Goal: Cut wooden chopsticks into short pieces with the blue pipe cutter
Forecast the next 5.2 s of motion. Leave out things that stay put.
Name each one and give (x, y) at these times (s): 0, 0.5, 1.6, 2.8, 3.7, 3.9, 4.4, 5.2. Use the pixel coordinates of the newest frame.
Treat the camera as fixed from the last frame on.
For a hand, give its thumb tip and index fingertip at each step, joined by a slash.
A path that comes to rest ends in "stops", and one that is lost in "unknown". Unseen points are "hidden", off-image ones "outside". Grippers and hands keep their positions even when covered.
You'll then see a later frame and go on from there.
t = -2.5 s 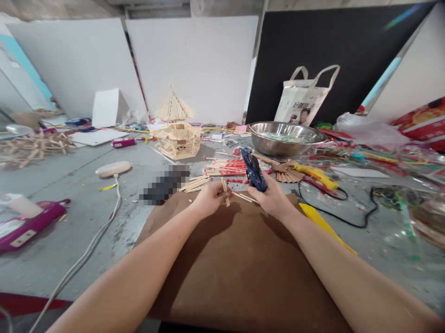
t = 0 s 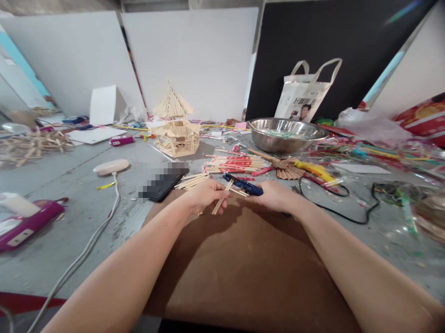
blue pipe cutter: (244, 185) (241, 183) (244, 178) (246, 174) stops
pair of wooden chopsticks: (222, 197) (220, 195) (219, 184) (214, 180) (214, 181) stops
left hand: (233, 193)/(231, 199) (230, 192)/(229, 197) (232, 186)/(227, 182) (226, 173)/(227, 182) unknown
right hand: (245, 198)/(250, 197) (243, 195)/(251, 194) (245, 187)/(252, 184) (246, 183)/(252, 179) stops

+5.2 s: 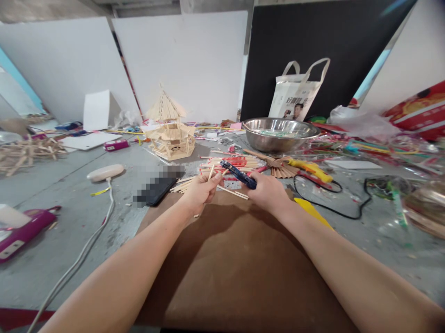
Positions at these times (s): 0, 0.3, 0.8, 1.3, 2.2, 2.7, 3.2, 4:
pair of wooden chopsticks: (207, 186) (206, 185) (208, 186) (207, 187) (209, 187) (209, 187) (209, 185) (190, 183)
left hand: (223, 175)/(221, 185) (221, 175)/(220, 183) (222, 175)/(220, 186) (221, 175)/(220, 185) (222, 176)/(221, 187) (222, 176)/(221, 187) (221, 176)/(220, 187) (204, 188)/(202, 188)
right hand: (242, 185)/(248, 183) (242, 186)/(248, 184) (242, 185)/(246, 180) (243, 185)/(247, 185) (242, 187)/(246, 180) (242, 185)/(248, 183) (240, 184)/(249, 182) (248, 184)/(258, 176)

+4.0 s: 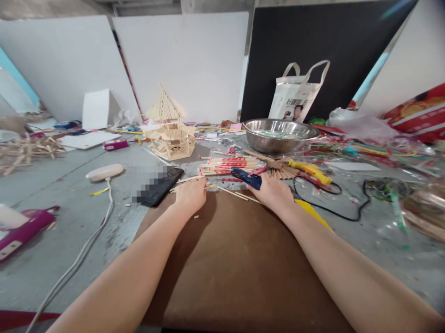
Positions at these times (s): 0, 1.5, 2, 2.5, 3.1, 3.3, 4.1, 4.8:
pair of wooden chopsticks: (233, 193) (229, 194) (214, 183) (217, 187) (219, 188) (217, 186) (212, 185) (215, 186)
left hand: (204, 188)/(202, 189) (221, 199)/(229, 197) (221, 188)/(220, 185) (223, 194)/(225, 192) (224, 195)/(225, 194) (221, 192)/(222, 193) (218, 182)/(218, 183) (223, 189)/(224, 187)
right hand: (249, 185)/(258, 177) (247, 187)/(256, 176) (248, 186)/(255, 175) (247, 186)/(256, 176) (252, 186)/(254, 173) (252, 189)/(250, 174) stops

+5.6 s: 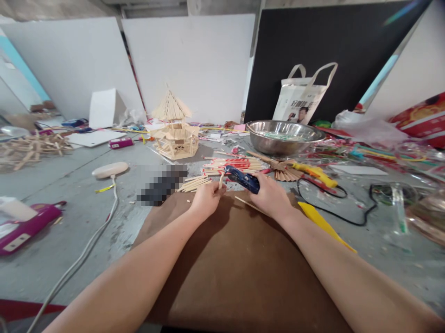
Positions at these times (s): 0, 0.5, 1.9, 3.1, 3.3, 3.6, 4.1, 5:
blue pipe cutter: (243, 179) (241, 180) (232, 188) (234, 190) (237, 188) (240, 186) (245, 179) (247, 180)
pair of wooden chopsticks: (220, 183) (220, 185) (220, 194) (219, 191) (227, 196) (228, 195) (231, 195) (237, 195)
left hand: (225, 190)/(226, 192) (221, 187)/(219, 192) (230, 189)/(231, 185) (224, 193)/(220, 193) (226, 201)/(225, 203) (226, 200)/(223, 205) unknown
right hand: (250, 188)/(251, 178) (248, 191)/(250, 179) (240, 199)/(234, 187) (248, 198)/(237, 193) (246, 196)/(240, 193) (242, 194)/(238, 185) (241, 189)/(242, 179) (243, 188)/(242, 186)

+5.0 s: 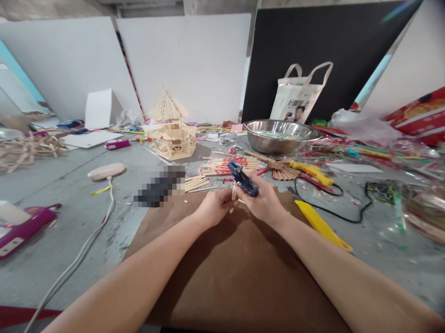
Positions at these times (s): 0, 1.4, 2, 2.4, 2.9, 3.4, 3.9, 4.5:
blue pipe cutter: (243, 179) (245, 180) (242, 185) (240, 190) (244, 187) (243, 188) (243, 180) (243, 176)
pair of wooden chopsticks: (234, 194) (226, 194) (226, 200) (225, 206) (226, 206) (223, 204) (220, 187) (214, 183)
left hand: (236, 203)/(234, 206) (229, 200)/(230, 204) (232, 206)/(232, 211) (233, 211)/(231, 213) (231, 210)/(233, 212) (229, 209)/(230, 211) (229, 193)/(230, 190) (222, 180)/(223, 186)
right hand: (240, 188)/(238, 185) (256, 191)/(248, 175) (252, 193)/(244, 179) (246, 196)/(243, 183) (251, 198)/(250, 198) (248, 197)/(252, 198) (247, 190)/(249, 190) (247, 186)/(251, 181)

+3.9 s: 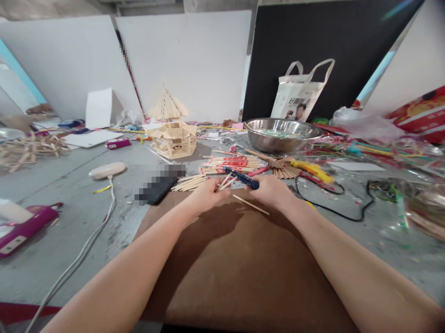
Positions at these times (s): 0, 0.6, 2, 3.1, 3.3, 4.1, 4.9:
pair of wooden chopsticks: (221, 186) (215, 181) stops
left hand: (230, 192)/(231, 189) (222, 178)/(224, 185) (225, 176)/(224, 184) (224, 175)/(223, 185) (225, 176)/(224, 183) (224, 177)/(223, 189) (224, 176)/(223, 189)
right hand: (247, 188)/(249, 189) (248, 184)/(251, 180) (249, 185)/(249, 179) (248, 184)/(250, 182) (248, 184)/(250, 182) stops

